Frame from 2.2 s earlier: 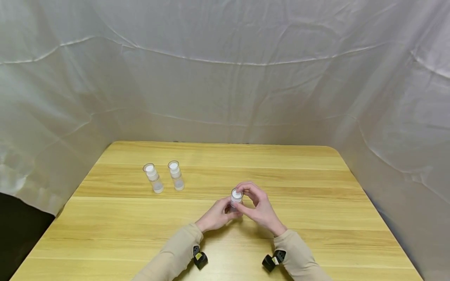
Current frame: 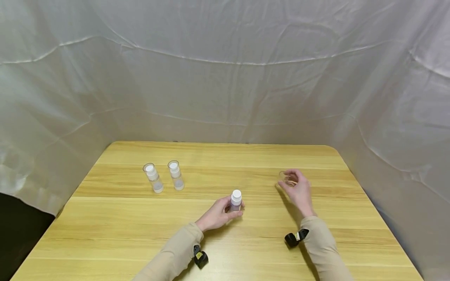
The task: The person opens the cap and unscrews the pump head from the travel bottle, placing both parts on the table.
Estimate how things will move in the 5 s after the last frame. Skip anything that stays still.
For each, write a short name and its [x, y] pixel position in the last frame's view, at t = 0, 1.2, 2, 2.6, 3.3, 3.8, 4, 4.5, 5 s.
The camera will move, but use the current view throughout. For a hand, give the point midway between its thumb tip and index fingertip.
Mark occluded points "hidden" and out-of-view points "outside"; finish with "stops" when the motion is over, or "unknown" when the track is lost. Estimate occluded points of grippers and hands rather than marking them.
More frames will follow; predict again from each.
right hand: [283, 178] [285, 180] [241, 189] [232, 197] stops

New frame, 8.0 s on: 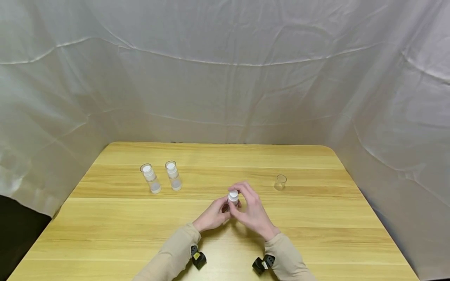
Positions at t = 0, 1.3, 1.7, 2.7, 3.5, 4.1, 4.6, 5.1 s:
white pump head: [233, 197] [233, 196] [233, 196] [233, 195] [234, 196] [234, 194] [243, 185] [254, 184]
right hand: [230, 197] [230, 197] [231, 198] [231, 196] [231, 197] [234, 195] [244, 185] [254, 184]

